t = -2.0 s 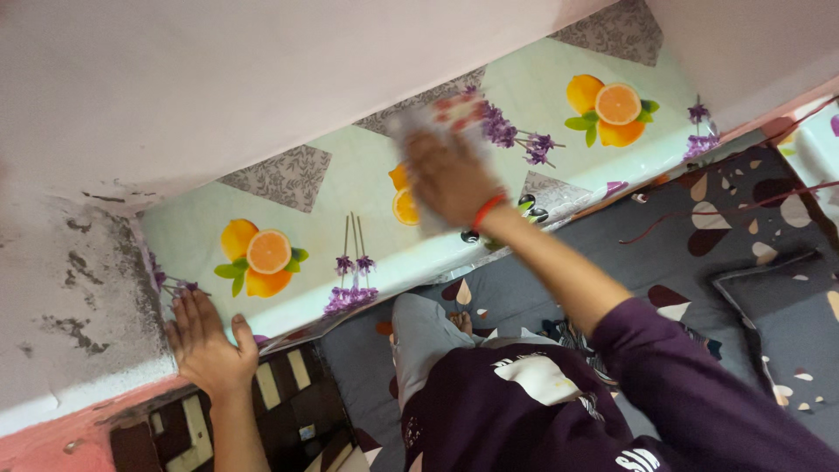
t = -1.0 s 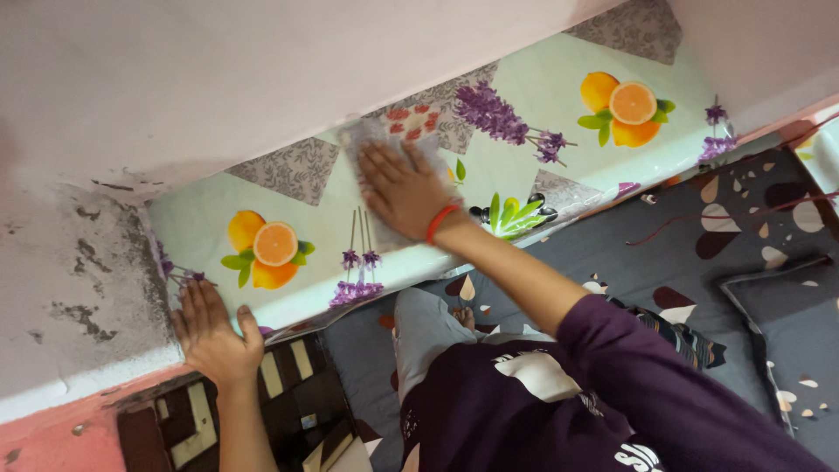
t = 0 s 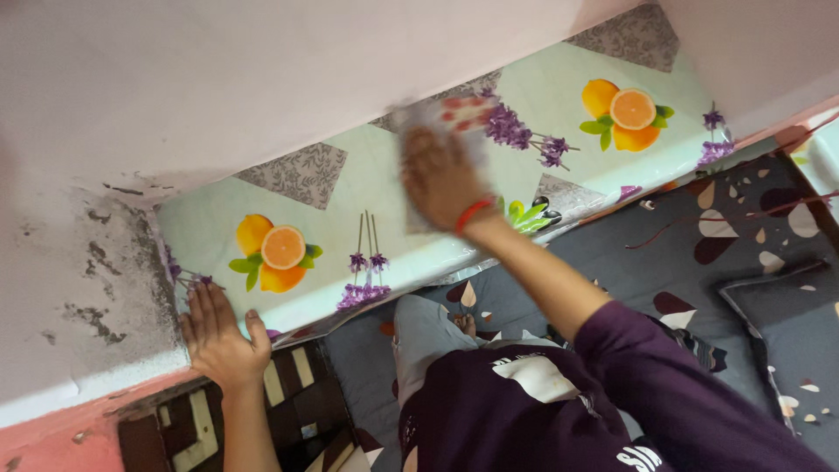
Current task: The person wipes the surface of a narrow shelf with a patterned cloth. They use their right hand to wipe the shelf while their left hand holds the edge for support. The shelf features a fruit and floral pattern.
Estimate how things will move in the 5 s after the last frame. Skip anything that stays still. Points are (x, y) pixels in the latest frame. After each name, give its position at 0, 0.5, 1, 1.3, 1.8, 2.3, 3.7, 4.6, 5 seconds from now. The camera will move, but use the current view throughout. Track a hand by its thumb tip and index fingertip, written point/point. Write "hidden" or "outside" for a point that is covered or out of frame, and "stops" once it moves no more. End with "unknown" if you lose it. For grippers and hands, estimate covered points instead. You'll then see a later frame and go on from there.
grey cloth with red flower print: (446, 157) (530, 115) (451, 151) (431, 164) (528, 123) (427, 165) (509, 117) (509, 129) (361, 190)
right hand: (410, 176)/(413, 141) (497, 126)/(502, 92) (417, 167)/(421, 136) (407, 183)/(404, 145) (486, 130)/(495, 94) (396, 183)/(396, 146) (465, 129)/(473, 92) (467, 138)/(479, 101) (333, 212)/(329, 174)

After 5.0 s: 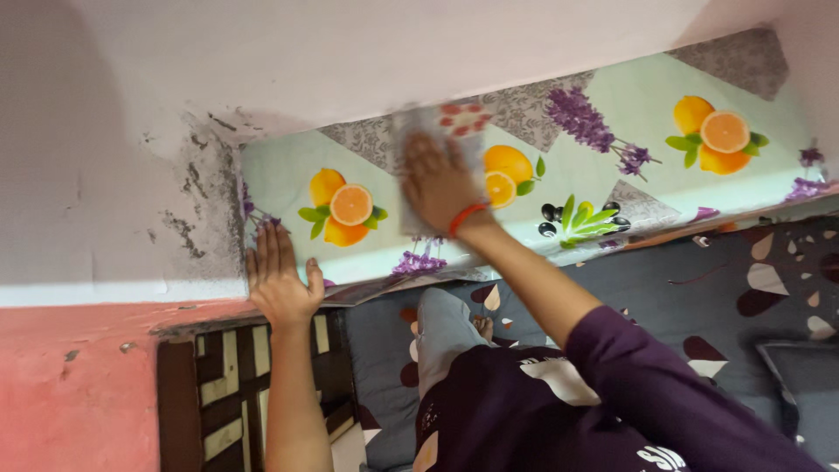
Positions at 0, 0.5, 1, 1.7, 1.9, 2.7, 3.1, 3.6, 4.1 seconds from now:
grey cloth with red flower print: (440, 165) (593, 137) (426, 197) (577, 173) (576, 173) (575, 169) (575, 169) (575, 170) (541, 177)
right hand: (410, 179)/(413, 144) (548, 140)/(563, 108) (402, 220)/(401, 182) (536, 176)/(549, 140) (536, 176)/(548, 139) (535, 174)/(546, 137) (535, 174)/(546, 138) (537, 172)/(547, 137) (501, 187)/(510, 150)

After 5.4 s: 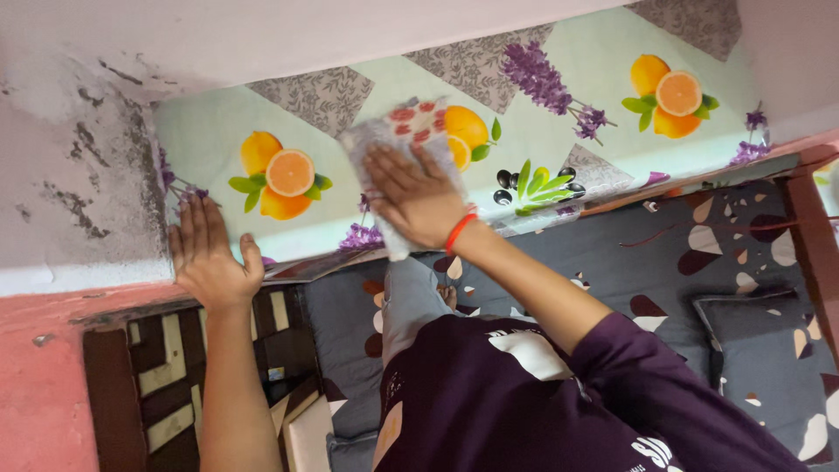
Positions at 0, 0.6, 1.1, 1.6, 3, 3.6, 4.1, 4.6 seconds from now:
grey cloth with red flower print: (406, 173) (510, 125) (455, 140) (460, 133) (399, 178) (558, 107) (371, 145) (528, 93)
right hand: (380, 202)/(376, 159) (468, 141)/(476, 100) (424, 158)/(424, 118) (419, 149)/(424, 111) (370, 198)/(367, 154) (515, 105)/(533, 67) (344, 166)/(341, 123) (483, 91)/(504, 50)

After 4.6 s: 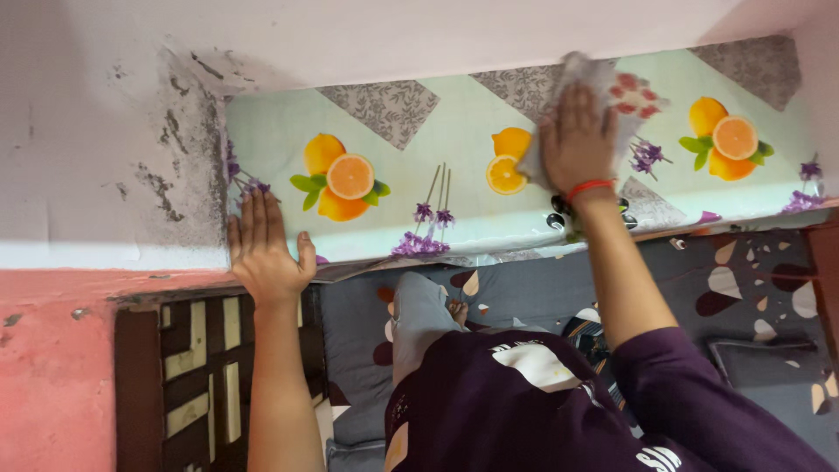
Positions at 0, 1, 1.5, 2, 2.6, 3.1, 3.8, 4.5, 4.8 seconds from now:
grey cloth with red flower print: (586, 128) (586, 145) (431, 191) (614, 167) (380, 209) (562, 178) (468, 203) (380, 206) (514, 194)
left hand: (302, 232)/(268, 194) (303, 235)/(269, 197) (305, 235)/(271, 196) (309, 233)/(275, 196) (305, 236)/(269, 201) (315, 236)/(272, 199) (306, 265)/(288, 242) (306, 297)/(289, 260) (300, 300)/(287, 262)
right hand: (544, 121)/(568, 86) (545, 144)/(566, 110) (404, 217)/(404, 173) (575, 169)/(596, 133) (356, 241)/(353, 202) (516, 176)/(541, 140) (429, 208)/(445, 170) (352, 225)/(356, 187) (470, 189)/(494, 157)

